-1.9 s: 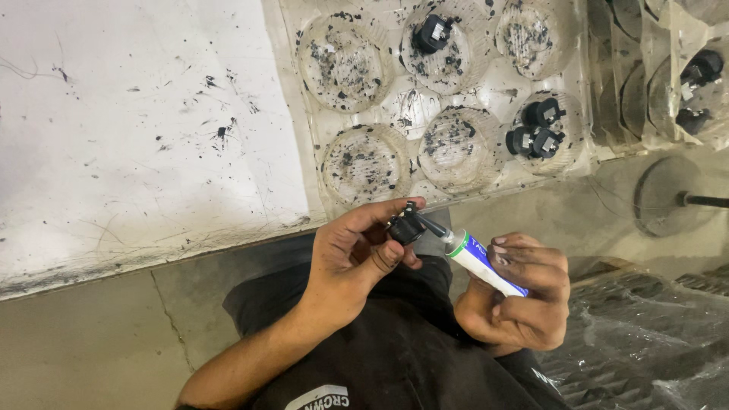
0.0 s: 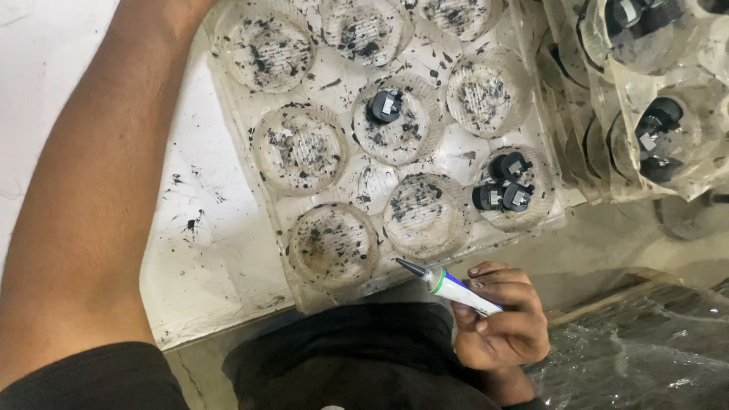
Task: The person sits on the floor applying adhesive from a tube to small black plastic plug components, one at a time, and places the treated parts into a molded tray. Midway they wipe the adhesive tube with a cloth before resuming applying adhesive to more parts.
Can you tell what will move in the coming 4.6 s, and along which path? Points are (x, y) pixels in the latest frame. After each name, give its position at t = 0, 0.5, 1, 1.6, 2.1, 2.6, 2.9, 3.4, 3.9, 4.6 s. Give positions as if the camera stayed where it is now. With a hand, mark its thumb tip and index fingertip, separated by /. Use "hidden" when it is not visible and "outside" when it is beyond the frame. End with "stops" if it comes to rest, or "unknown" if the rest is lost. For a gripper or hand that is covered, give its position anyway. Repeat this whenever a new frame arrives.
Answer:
white and blue adhesive tube: (453, 289) (454, 299) (471, 325) (423, 378) outside (364, 379) (371, 374) (374, 377) (361, 402) (374, 384)
small black plastic plug component: hidden hidden hidden (283, 346) (273, 380) (271, 358) (277, 351) (283, 345) (288, 367) (295, 369)
right hand: (459, 296)/(488, 315) (462, 308)/(488, 329) (478, 334)/(510, 351) (423, 396)/(462, 405) (374, 408)/outside (378, 391)/outside (376, 391)/outside (386, 385)/outside (362, 409)/outside (377, 388)/outside

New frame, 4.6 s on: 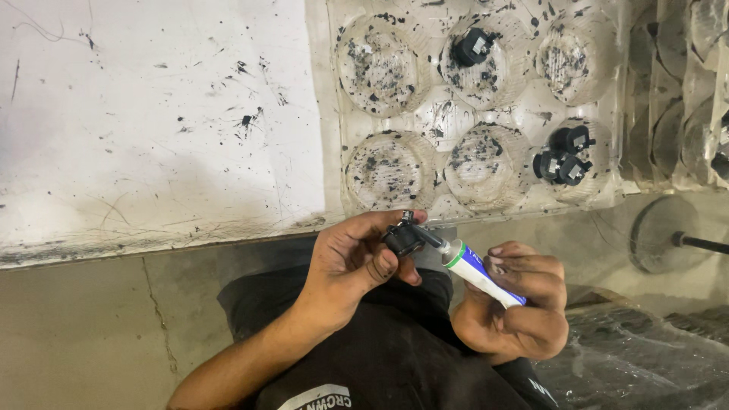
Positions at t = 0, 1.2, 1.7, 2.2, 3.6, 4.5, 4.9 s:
white and blue adhesive tube: (472, 269) (570, 180) (592, 159) (622, 196) (502, 265) (492, 267) (492, 271)
small black plastic plug component: hidden hidden hidden outside (425, 211) (431, 213) (430, 215)
right hand: (473, 273)/(505, 307) (573, 185)/(617, 206) (594, 164)/(637, 181) (640, 203)/(660, 220) (507, 263)/(544, 295) (497, 281)/(524, 309) (497, 282)/(524, 314)

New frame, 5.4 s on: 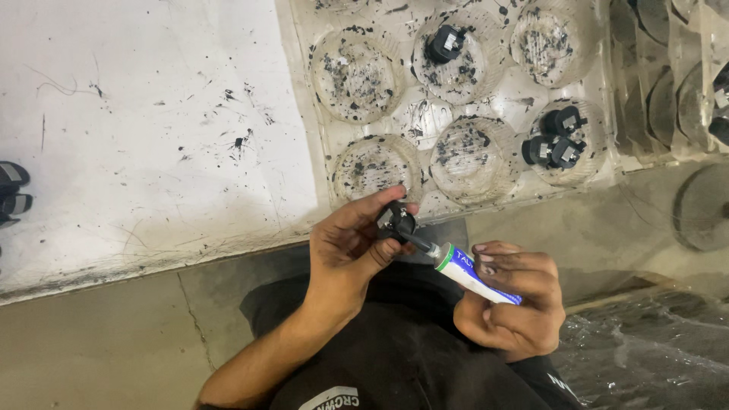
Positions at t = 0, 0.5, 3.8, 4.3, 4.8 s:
white and blue adhesive tube: (464, 270) (482, 269) (497, 125) (512, 187) (453, 254)
small black plastic plug component: (395, 223) (419, 244) hidden hidden hidden
small black plastic plug component: hidden hidden hidden (374, 153) (363, 206)
left hand: (401, 241)/(397, 193) (410, 265)/(419, 222) unknown
right hand: (470, 278)/(495, 309) (486, 268)/(515, 302) (498, 137)/(513, 152) (516, 201)/(541, 214) (448, 255)/(494, 276)

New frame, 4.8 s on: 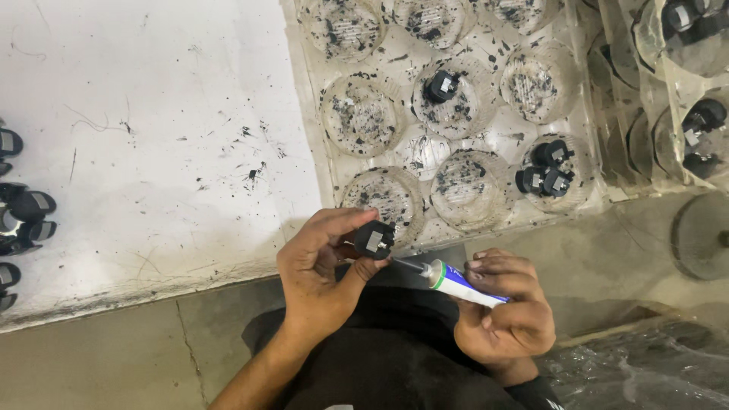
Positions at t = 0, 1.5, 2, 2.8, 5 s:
white and blue adhesive tube: (456, 284) (438, 285) (465, 292) (443, 286) (474, 136)
small black plastic plug component: (374, 240) (368, 244) (387, 266) (378, 262) hidden
left hand: (380, 254)/(371, 215) (377, 265)/(365, 222) (383, 285)/(387, 244) (366, 282)/(387, 246) unknown
right hand: (451, 285)/(494, 304) (452, 289)/(472, 320) (471, 286)/(494, 320) (450, 297)/(477, 323) (478, 143)/(499, 154)

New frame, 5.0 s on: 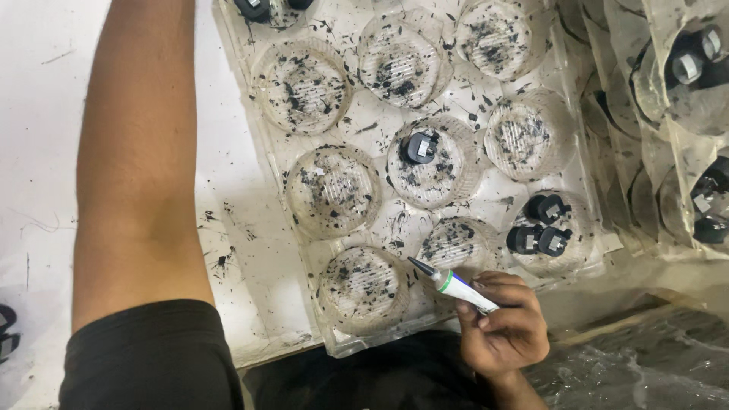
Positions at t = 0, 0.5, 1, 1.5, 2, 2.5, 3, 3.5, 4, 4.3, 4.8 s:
white and blue adhesive tube: (459, 288) (460, 298) (488, 360) outside outside outside outside outside outside outside outside
right hand: (464, 298)/(489, 317) (463, 307)/(489, 326) (489, 369)/(518, 394) outside outside outside outside outside outside outside outside

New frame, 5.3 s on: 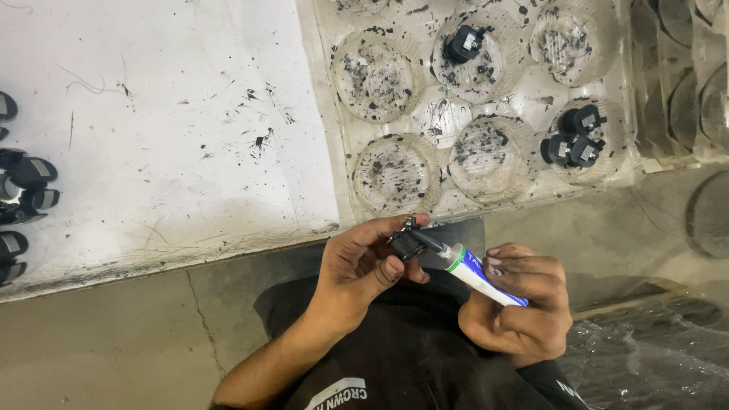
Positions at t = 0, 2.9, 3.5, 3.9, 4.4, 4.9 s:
white and blue adhesive tube: (473, 271) (504, 146) (539, 189) (534, 239) (520, 254) (529, 258)
small black plastic plug component: hidden hidden (429, 147) (436, 203) (449, 213) (456, 199)
right hand: (472, 279)/(506, 315) (502, 156)/(519, 170) (535, 198)/(571, 211) (536, 248)/(575, 260) (519, 261)/(562, 272) (535, 255)/(561, 291)

